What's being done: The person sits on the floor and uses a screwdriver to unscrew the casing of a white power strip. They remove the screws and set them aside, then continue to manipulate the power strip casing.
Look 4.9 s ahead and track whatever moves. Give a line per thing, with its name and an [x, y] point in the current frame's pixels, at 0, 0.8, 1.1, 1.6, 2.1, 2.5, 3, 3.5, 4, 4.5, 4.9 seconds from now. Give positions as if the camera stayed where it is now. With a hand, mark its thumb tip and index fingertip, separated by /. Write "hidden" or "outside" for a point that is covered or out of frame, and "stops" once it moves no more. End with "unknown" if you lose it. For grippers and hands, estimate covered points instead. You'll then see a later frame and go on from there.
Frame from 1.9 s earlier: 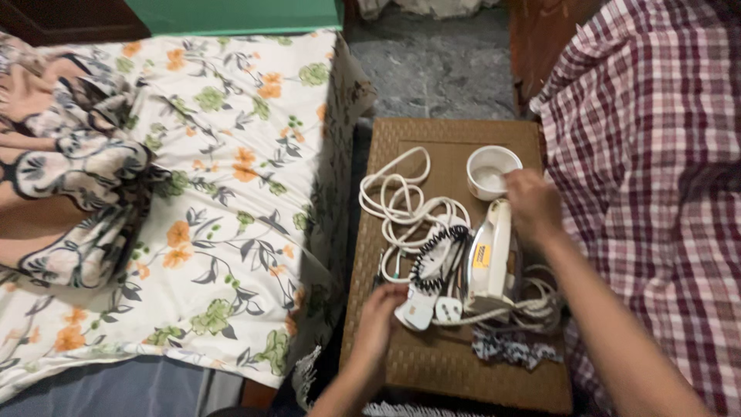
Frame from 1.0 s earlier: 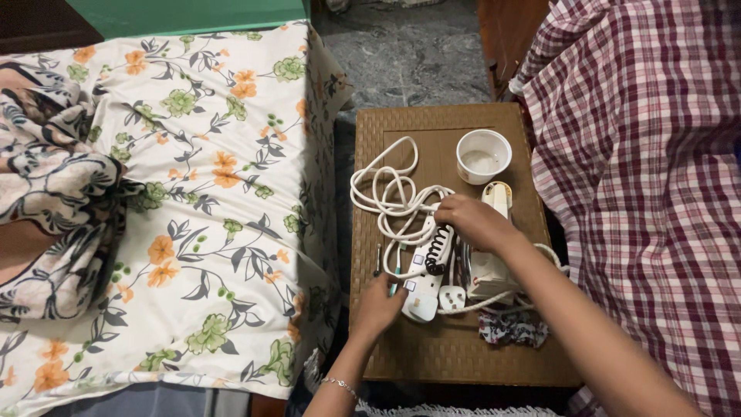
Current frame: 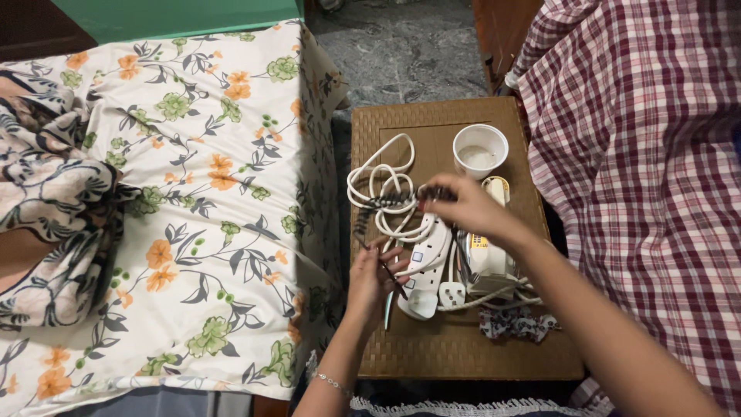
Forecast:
white power strip: [427, 266] [427, 266] [427, 266] [427, 266] [427, 266] [431, 249] [416, 245] [421, 251] [414, 255] [444, 268] [442, 263]
black coiled cable: [388, 208] [422, 129] [424, 139] [435, 155] stops
small dark patterned cloth: [518, 324] [518, 324] [518, 324] [518, 324] [518, 324] [494, 311] [451, 331] hidden hidden hidden hidden
cream clothes iron: [489, 246] [489, 246] [489, 246] [489, 246] [489, 246] [489, 246] [489, 246] [489, 246] [489, 246] [511, 232] [499, 231]
left hand: [374, 248]/[387, 240] [388, 267]/[386, 256] [387, 280]/[384, 270] [401, 289]/[394, 273] [403, 283]/[398, 274] [417, 305]/[407, 283] [413, 308]/[423, 290] [418, 317]/[429, 299] [415, 330]/[426, 297] [437, 322]/[429, 288] [439, 328]/[443, 298]
right hand: [419, 211]/[416, 201] [440, 149]/[447, 140] [438, 159]/[445, 145] [498, 140]/[484, 125] outside/[591, 407] [519, 326]/[512, 305] [467, 331]/[465, 324] [486, 290]/[490, 297] [493, 254]/[505, 275] [493, 242]/[517, 238] [503, 247]/[515, 228]

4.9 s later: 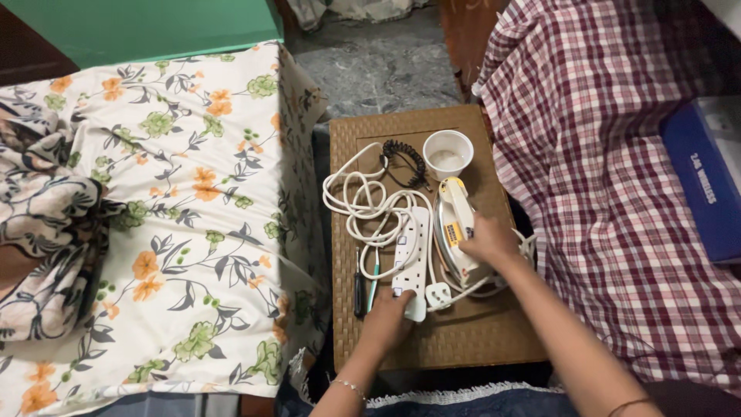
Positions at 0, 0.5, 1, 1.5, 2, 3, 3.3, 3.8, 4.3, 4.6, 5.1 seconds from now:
white power strip: [412, 262] [407, 273] [409, 279] [406, 282] [410, 269] [407, 268] [396, 267] [379, 248] [386, 256] [396, 260] [403, 266]
small dark patterned cloth: hidden hidden hidden hidden hidden [435, 334] [463, 337] [505, 299] [549, 260] [577, 235] [555, 313]
iron's white plug with cord: [416, 308] [416, 308] [416, 308] [413, 332] [425, 341] [421, 336] [437, 319] [428, 337] [465, 325] [562, 222] [510, 284]
left hand: [409, 321]/[412, 293] [409, 337]/[409, 307] [418, 320]/[399, 289] [410, 298]/[393, 293] [416, 302]/[395, 273] [411, 292]/[395, 274] [399, 283]/[388, 268] [381, 271]/[371, 250] [388, 273]/[380, 259] [403, 280]/[391, 265] [405, 287]/[401, 279]
right hand: [465, 244]/[475, 226] [500, 251]/[496, 238] [456, 318]/[462, 314] [450, 332]/[456, 323] [426, 360]/[423, 306] [427, 353]/[408, 300] [440, 341]/[428, 314] [441, 350]/[430, 317] [473, 326]/[467, 314] [557, 251]/[583, 233] [524, 300]/[479, 306]

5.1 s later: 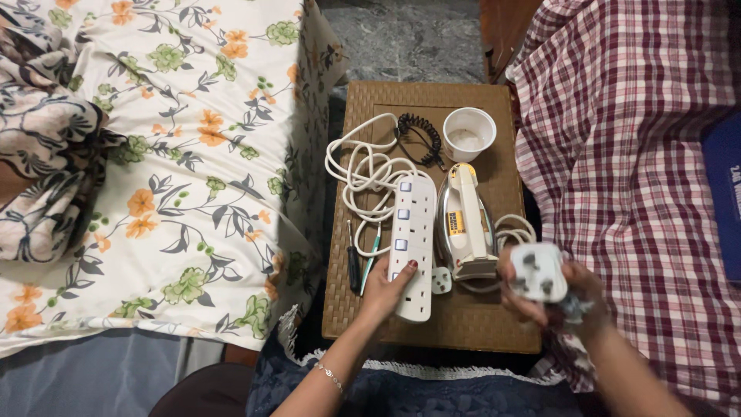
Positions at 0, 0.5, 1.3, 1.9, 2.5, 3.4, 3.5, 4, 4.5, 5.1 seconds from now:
white power strip: [412, 247] [410, 240] [408, 243] [403, 238] [402, 241] [412, 259] [414, 257] [411, 260] [414, 264] [418, 263]
small dark patterned cloth: [572, 310] [531, 300] [479, 288] [474, 271] [469, 257] [492, 193] [494, 194] [510, 212] [555, 136] [496, 168]
iron's white plug with cord: [537, 272] [723, 261] [451, 278] [448, 305] [444, 296] stops
white plastic cup: [469, 133] [469, 133] [469, 133] [469, 133] [469, 133] [470, 141] [474, 139] [501, 158] stops
left hand: [414, 267]/[410, 258] [414, 263]/[408, 251] [406, 265]/[402, 252] [399, 257]/[398, 248] [397, 257]/[395, 251] [407, 273]/[406, 264] [408, 273]/[406, 264] [407, 275]/[406, 268] [409, 277]/[408, 270] [414, 278]/[412, 269]
right hand: [544, 293]/[493, 294] [547, 270]/[540, 257] [450, 298]/[451, 261] [464, 309]/[445, 285] [458, 255]/[461, 233] [489, 149]/[501, 162] [485, 153]/[498, 164] [515, 172]/[524, 174] [549, 150]/[562, 130] [503, 173]/[503, 159]

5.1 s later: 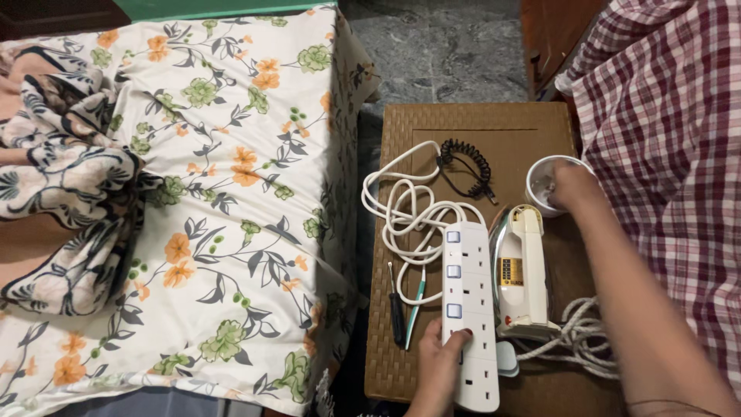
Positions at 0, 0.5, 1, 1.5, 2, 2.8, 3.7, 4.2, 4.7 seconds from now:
small dark patterned cloth: [549, 188] [579, 172] [573, 175] [579, 176] [585, 177] [601, 154] [649, 109] [612, 183] [618, 315]
left hand: [466, 334]/[462, 320] [469, 338]/[465, 322] [473, 340]/[469, 326] [475, 341]/[471, 326] [475, 342]/[469, 326] [470, 340]/[466, 323] [476, 340]/[472, 324] [472, 333]/[469, 320] [474, 331]/[454, 295]
right hand: [557, 193]/[557, 177] [572, 177]/[573, 170] [564, 181]/[570, 180] [573, 144]/[580, 169] [591, 147]/[568, 158] [587, 167]/[598, 144] [614, 116]/[619, 121] [633, 164]/[600, 165] [613, 333]/[605, 294]

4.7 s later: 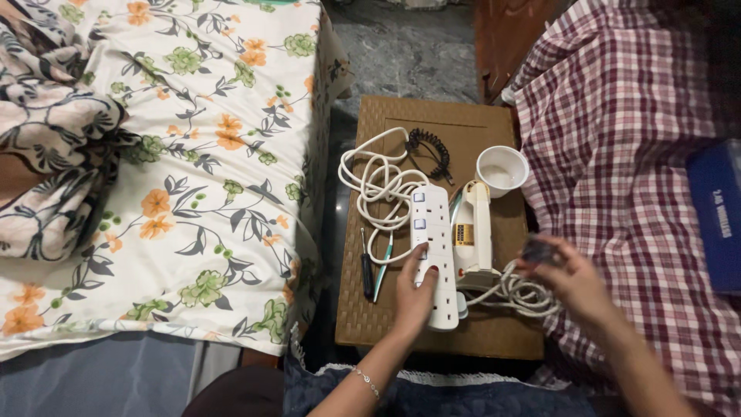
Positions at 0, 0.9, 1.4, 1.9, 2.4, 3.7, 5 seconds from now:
small dark patterned cloth: [538, 253] [470, 283] [469, 289] [469, 291] [469, 289] [479, 288] [480, 289]
left hand: [433, 269]/[419, 244] [436, 279]/[437, 281] [443, 283]/[441, 284] [443, 280]/[440, 283] [439, 281]/[438, 283] [404, 241]/[414, 246] [284, 198]/[287, 200]
right hand: [534, 263]/[531, 240] [466, 292]/[459, 273] [464, 297]/[458, 277] [470, 293]/[460, 279] [468, 294]/[460, 277] [458, 298]/[467, 274] [459, 298]/[468, 274]

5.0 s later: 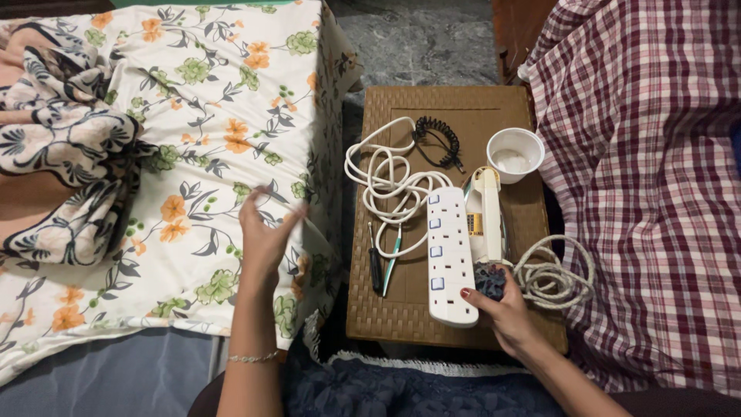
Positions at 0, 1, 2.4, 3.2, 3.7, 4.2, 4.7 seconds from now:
white power strip: [450, 256] [433, 246] [432, 234] [436, 235] [439, 239] [441, 242] [448, 253]
small dark patterned cloth: [490, 284] [503, 276] [455, 291] [472, 273] [464, 279] [459, 278] [461, 270]
left hand: [282, 201]/[286, 203] [439, 264]/[434, 248] [440, 262]/[416, 234] [444, 267]/[423, 233] [447, 273]/[419, 236] [452, 278]/[422, 239] [453, 293]/[430, 253]
right hand: [466, 293]/[477, 268] [476, 278]/[479, 268] [457, 315]/[452, 297] [476, 282]/[473, 268] [476, 285]/[473, 270] [474, 291]/[470, 275] [474, 290]/[457, 269]

